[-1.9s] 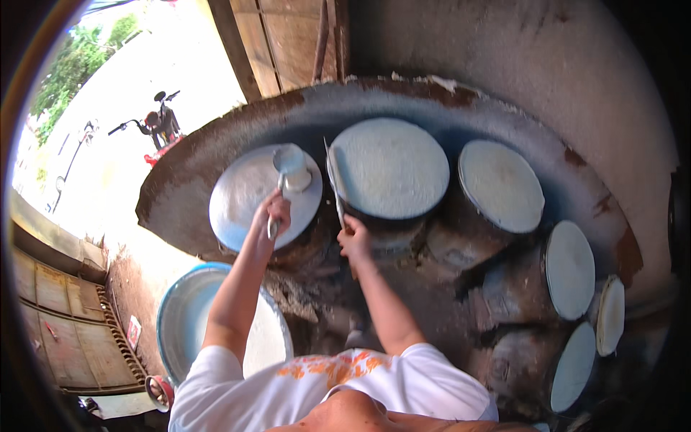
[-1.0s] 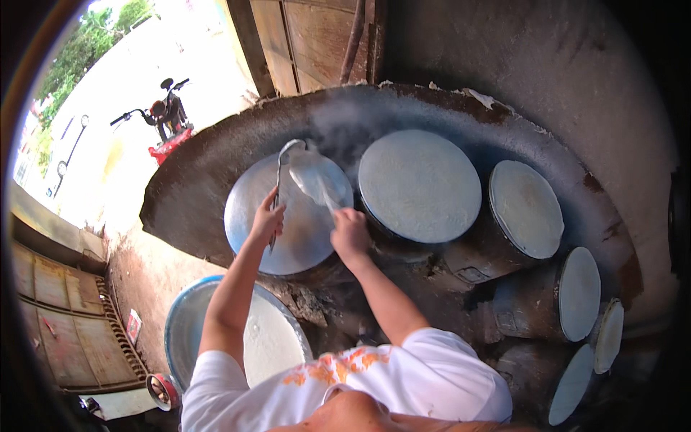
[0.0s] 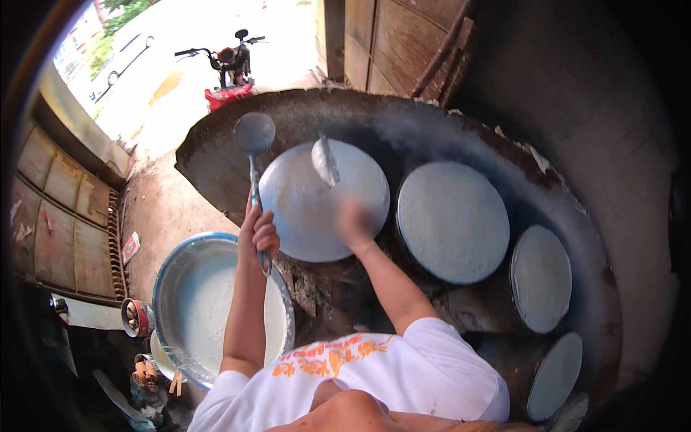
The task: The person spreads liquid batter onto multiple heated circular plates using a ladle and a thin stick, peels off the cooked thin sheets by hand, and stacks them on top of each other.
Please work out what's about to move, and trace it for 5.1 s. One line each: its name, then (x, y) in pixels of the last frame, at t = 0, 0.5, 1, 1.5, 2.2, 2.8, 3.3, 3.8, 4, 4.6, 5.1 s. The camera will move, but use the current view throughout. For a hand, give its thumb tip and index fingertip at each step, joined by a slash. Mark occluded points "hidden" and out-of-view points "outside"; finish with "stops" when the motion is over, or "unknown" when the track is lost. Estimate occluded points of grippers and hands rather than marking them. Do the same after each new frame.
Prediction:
metal ladle: (255, 178) (242, 188) (228, 190) (225, 190) (212, 226) (264, 292) (185, 273) (183, 272) (209, 261) (294, 194) (344, 178)
long flat spreading stick: (335, 178) (326, 164) (314, 166) (309, 158) (357, 218) (353, 256) (306, 259) (338, 270) (366, 247) (351, 243) (389, 206)
left hand: (252, 208)/(253, 193) (245, 221)/(247, 206) (238, 227)/(232, 208) (235, 228)/(229, 209) (240, 274)/(225, 252) (277, 328)/(262, 307) (220, 321)/(195, 288) (218, 320)/(195, 286) (238, 309)/(215, 274) (318, 252)/(296, 217) (352, 233)/(339, 198)
right hand: (343, 214)/(339, 206) (358, 196)/(348, 189) (352, 194)/(344, 193) (341, 186)/(333, 183) (386, 225)/(375, 217) (380, 283)/(372, 270) (304, 278)/(308, 272) (341, 300)/(344, 287) (371, 272)/(370, 261) (377, 268)/(373, 256) (394, 235)/(396, 225)

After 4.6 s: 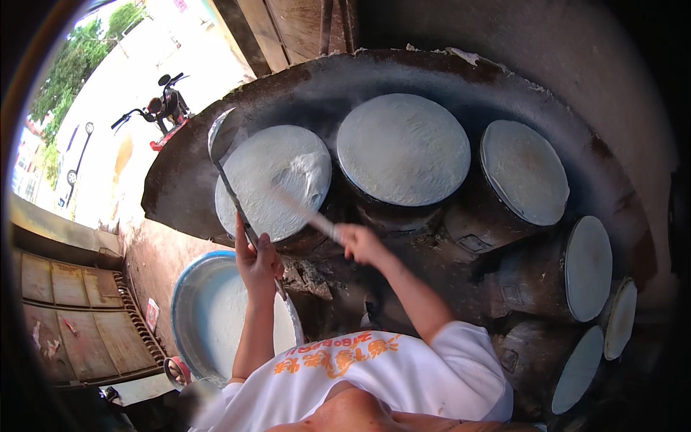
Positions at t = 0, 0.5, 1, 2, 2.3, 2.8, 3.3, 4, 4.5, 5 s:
metal ladle: (231, 194) (271, 164) (249, 184) (211, 284) (267, 322) hidden hidden hidden hidden hidden
long flat spreading stick: (315, 219) (340, 172) (326, 174) (304, 219) (431, 226) (551, 137) (532, 121) (597, 141) (649, 259) (619, 257)
thin round cooked sheet: (525, 173) (525, 173) (525, 173) (525, 173) (525, 173) (535, 176) (534, 175) (594, 172) (637, 249) (598, 280)
left hand: (267, 235)/(242, 213) (294, 208)/(275, 183) (248, 190)/(244, 205) (207, 310)/(214, 327) (255, 317)/(264, 316) (477, 166)/(479, 148) (483, 130)/(478, 132) (545, 139)/(542, 136) (621, 165)/(617, 160) (595, 222)/(594, 220)
right hand: (348, 233)/(342, 224) (354, 197)/(354, 188) (350, 197)/(346, 187) (337, 248)/(334, 233) (442, 259)/(446, 249) (555, 181)/(559, 181) (552, 162)/(556, 162) (588, 185)/(593, 187) (626, 279)/(626, 283) (601, 293)/(603, 293)

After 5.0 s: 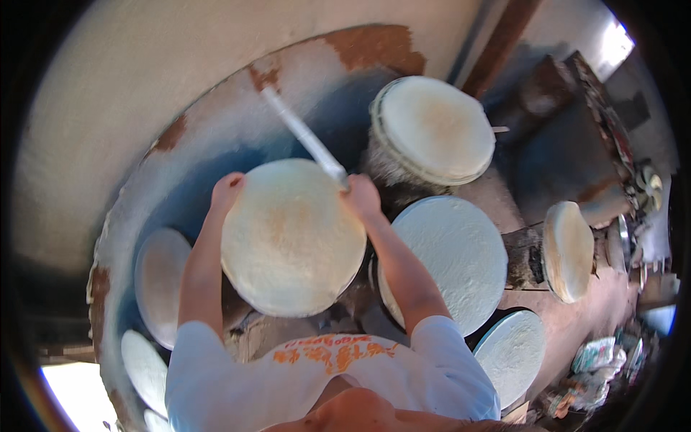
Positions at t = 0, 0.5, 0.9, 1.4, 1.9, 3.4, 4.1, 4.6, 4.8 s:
long flat spreading stick: (307, 138) (293, 133) (323, 113) (421, 149) (513, 95) outside outside outside outside
thin round cooked sheet: (293, 237) (288, 237) (276, 244) (287, 272) (447, 100) (416, 147) stops
thin round cooked sheet: (290, 234) (288, 240) (287, 244) (300, 264) (439, 104) hidden hidden hidden hidden
left hand: (242, 182)/(242, 178) (245, 183)/(244, 183) (223, 219)/(221, 216) (222, 234)/(221, 231) (393, 120)/(402, 117) outside outside outside outside
right hand: (344, 191)/(348, 186) (338, 186)/(343, 181) (346, 198)/(352, 193) (406, 238)/(428, 233) (486, 138)/(489, 138) outside/(254, 431) outside outside outside

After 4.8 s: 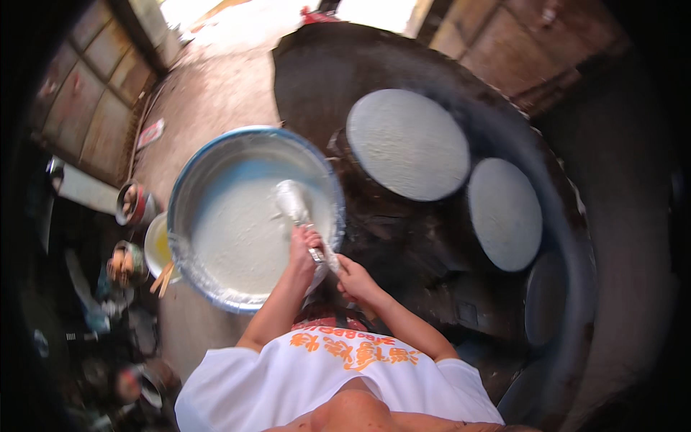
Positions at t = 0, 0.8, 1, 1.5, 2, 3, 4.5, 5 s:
metal ladle: (301, 219) (255, 173) (264, 159) (570, 278) (571, 329) (571, 289) (547, 297) (559, 292)
long flat spreading stick: (330, 259) (326, 211) (366, 214) (560, 266) (527, 350) (558, 320) (555, 295) (551, 292)
left hand: (301, 224)/(299, 231) (242, 194)/(234, 219) (245, 215)/(256, 184) (561, 275)/(547, 282) (565, 322)/(565, 327) (572, 285)/(568, 290) (535, 317)/(539, 299) (548, 316)/(548, 298)
right hand: (338, 270)/(331, 257) (339, 242)/(330, 223) (382, 261)/(368, 239) (529, 296)/(540, 286) (507, 355)/(514, 354) (534, 330)/(543, 326) (546, 320)/(548, 311) (545, 320)/(547, 311)

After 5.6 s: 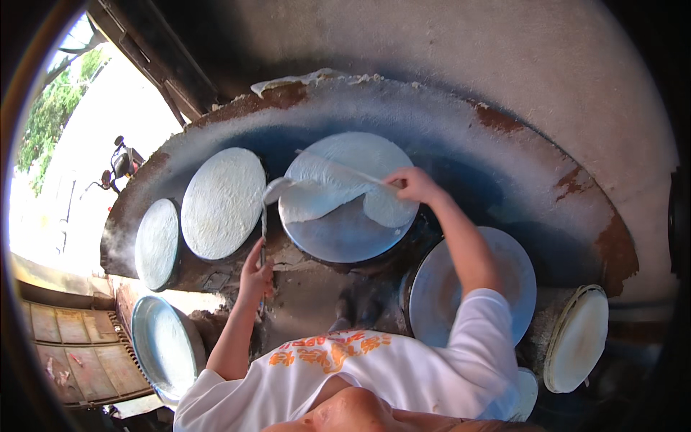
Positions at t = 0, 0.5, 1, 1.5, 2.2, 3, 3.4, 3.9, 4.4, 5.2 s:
metal ladle: (265, 232) (296, 249) (226, 215) (163, 233) (250, 231) (325, 213) (320, 224) (268, 229) (498, 313) (522, 307)
long flat spreading stick: (351, 171) (377, 221) (291, 232) (334, 238) (348, 246) (414, 231) (373, 283) (353, 242) (460, 348) (512, 340)
left hand: (273, 262)/(262, 242) (296, 298)/(289, 271) (217, 258)/(228, 230) (165, 282)/(172, 245) (247, 283)/(253, 242) (318, 219)/(312, 220) (322, 229)/(320, 228) (243, 228)/(227, 253) (475, 293)/(429, 311) (491, 312)/(513, 307)
right hand: (400, 196)/(386, 183) (427, 239)/(411, 229) (292, 262)/(298, 247) (320, 250)/(331, 245) (356, 276)/(363, 260) (416, 275)/(419, 269) (368, 302)/(370, 293) (358, 289)/(365, 277) (406, 395)/(422, 386) (462, 358)/(478, 356)

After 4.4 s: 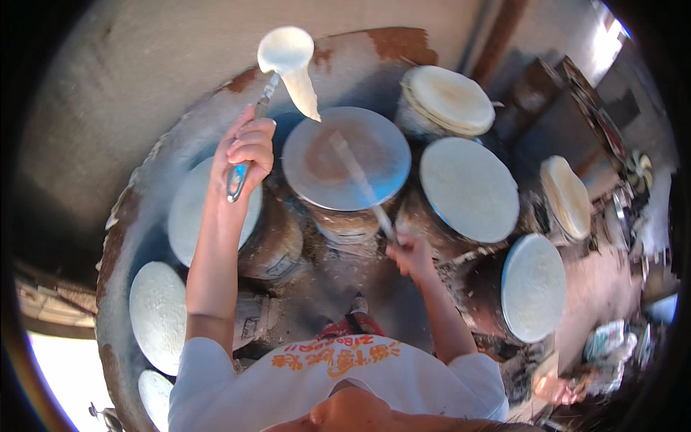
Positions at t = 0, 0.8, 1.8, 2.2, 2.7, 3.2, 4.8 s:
metal ladle: (265, 99) (365, 129) (301, 139) (291, 154) (299, 170) (301, 200) (244, 202)
long flat spreading stick: (364, 186) (393, 150) (363, 140) (346, 138) (348, 130) (327, 153) (323, 215)
left hand: (249, 110)/(239, 135) (354, 155)/(359, 135) (288, 173)/(292, 152) (293, 193)/(287, 170) (313, 212)/(300, 191) (321, 244)/(305, 223) (245, 237)/(247, 246)
right hand: (389, 251)/(390, 236) (387, 197)/(393, 183) (380, 183)/(375, 171) (372, 177)/(365, 165) (383, 152)/(374, 146) (373, 158)/(362, 156) (322, 239)/(326, 234)

